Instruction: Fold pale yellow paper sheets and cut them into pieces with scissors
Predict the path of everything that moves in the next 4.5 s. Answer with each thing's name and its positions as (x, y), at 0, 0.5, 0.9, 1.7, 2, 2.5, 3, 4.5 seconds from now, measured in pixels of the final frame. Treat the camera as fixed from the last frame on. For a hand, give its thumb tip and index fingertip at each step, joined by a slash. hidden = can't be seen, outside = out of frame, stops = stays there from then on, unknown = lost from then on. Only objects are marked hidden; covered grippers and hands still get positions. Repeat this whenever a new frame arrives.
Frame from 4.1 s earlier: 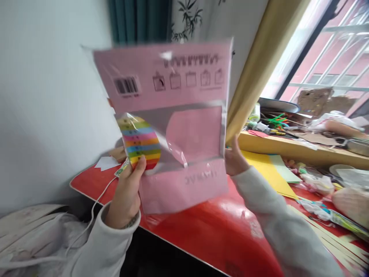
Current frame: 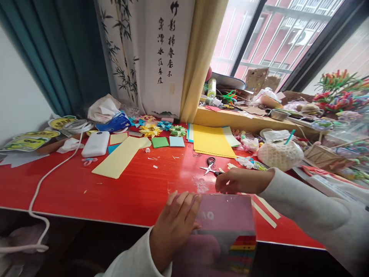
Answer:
pink plastic pack of colored paper: (216, 235) (211, 232) (210, 233) (206, 227) (205, 226) (205, 226) (207, 225) (205, 239)
left hand: (201, 223)/(199, 197) (196, 224)/(201, 216) (194, 220)/(198, 216) (192, 215)/(194, 210) (188, 213)/(191, 209) (189, 214)/(191, 209) (186, 221)/(192, 223) (198, 222)/(200, 230)
right hand: (224, 188)/(219, 193) (227, 230)/(217, 211) (229, 231)/(215, 219) (222, 230)/(212, 221) (221, 229)/(212, 221) (222, 228)/(213, 221) (214, 224)/(205, 210) (209, 240)/(200, 231)

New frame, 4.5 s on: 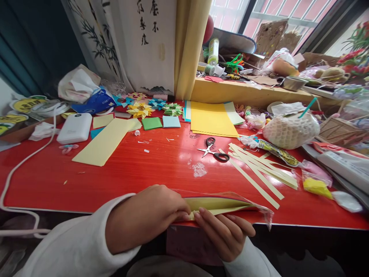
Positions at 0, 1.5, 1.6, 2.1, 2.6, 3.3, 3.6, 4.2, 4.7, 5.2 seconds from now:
pink plastic pack of colored paper: (199, 231) (198, 233) (198, 234) (198, 235) (197, 235) (195, 234) (196, 234) (197, 231) (199, 232) (187, 230)
pale yellow paper sheet: (210, 205) (211, 205) (211, 204) (212, 203) (212, 204) (211, 203) (211, 203) (212, 198) (211, 194) (181, 119)
left hand: (191, 215)/(194, 221) (187, 208)/(185, 216) (187, 205)/(182, 214) (190, 201)/(189, 210) (190, 203)/(192, 210) (194, 199)/(192, 205) (190, 197)/(188, 208) (183, 204)/(187, 215) (184, 206)/(190, 199) (100, 63)/(103, 64)
right hand: (204, 229)/(194, 221) (205, 227)/(195, 221) (205, 226)/(195, 220) (203, 224)/(195, 217) (202, 223)/(195, 218) (204, 227)/(195, 218) (204, 226)/(195, 219) (203, 217)/(198, 213) (207, 206)/(206, 202) (199, 198)/(196, 185)

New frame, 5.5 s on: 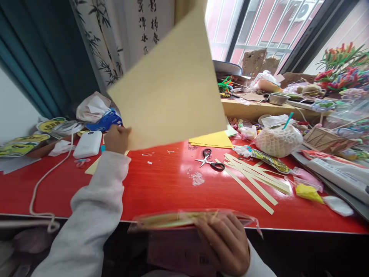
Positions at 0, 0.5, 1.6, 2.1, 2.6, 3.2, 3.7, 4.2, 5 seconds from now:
pink plastic pack of colored paper: (187, 242) (181, 248) (184, 238) (184, 234) (186, 236) (187, 240) (187, 244) stops
pale yellow paper sheet: (173, 96) (192, 169) (190, 172) stops
long folded pale yellow paper: (95, 165) (95, 165) (116, 152) (115, 151) (114, 156) stops
left hand: (128, 125)/(124, 130) (149, 163)/(145, 151) (112, 170)/(111, 164) (108, 168)/(106, 167) (143, 236)/(153, 234) (180, 213)/(179, 215) (175, 211)/(177, 218) (182, 230)/(181, 224) (179, 222)/(180, 224)
right hand: (201, 227)/(195, 218) (197, 246)/(190, 233) (204, 224)/(195, 218) (203, 225)/(196, 218) (200, 223)/(195, 217) (200, 233)/(195, 226) (203, 235)/(196, 230) stops

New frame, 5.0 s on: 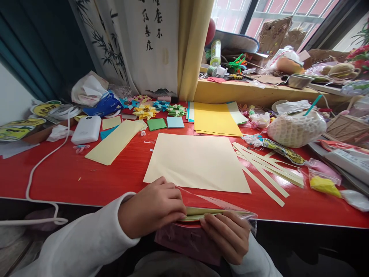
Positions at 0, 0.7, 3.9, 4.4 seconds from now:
pink plastic pack of colored paper: (190, 237) (196, 235) (202, 226) (199, 238)
left hand: (185, 213)/(185, 215) (183, 207)/(190, 210) (139, 213)/(152, 192) (122, 226)/(142, 217)
right hand: (207, 227)/(203, 223) (211, 220)/(210, 218) (253, 224)/(257, 213) (261, 221)/(257, 214)

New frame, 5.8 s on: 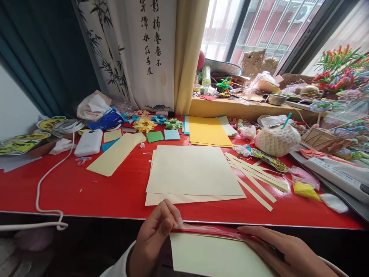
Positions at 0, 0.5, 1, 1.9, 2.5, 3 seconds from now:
pink plastic pack of colored paper: (210, 248) (206, 241) (214, 233) (209, 246) (212, 247) (194, 249)
left hand: (169, 216)/(172, 231) (147, 198)/(151, 205) (207, 259)/(217, 229) (182, 215)/(194, 223) (194, 253)/(199, 246) unknown
right hand: (257, 249)/(241, 232) (246, 215)/(251, 233) (231, 190)/(231, 204) (225, 197)/(221, 211) (216, 200)/(219, 213) (218, 220)/(224, 231)

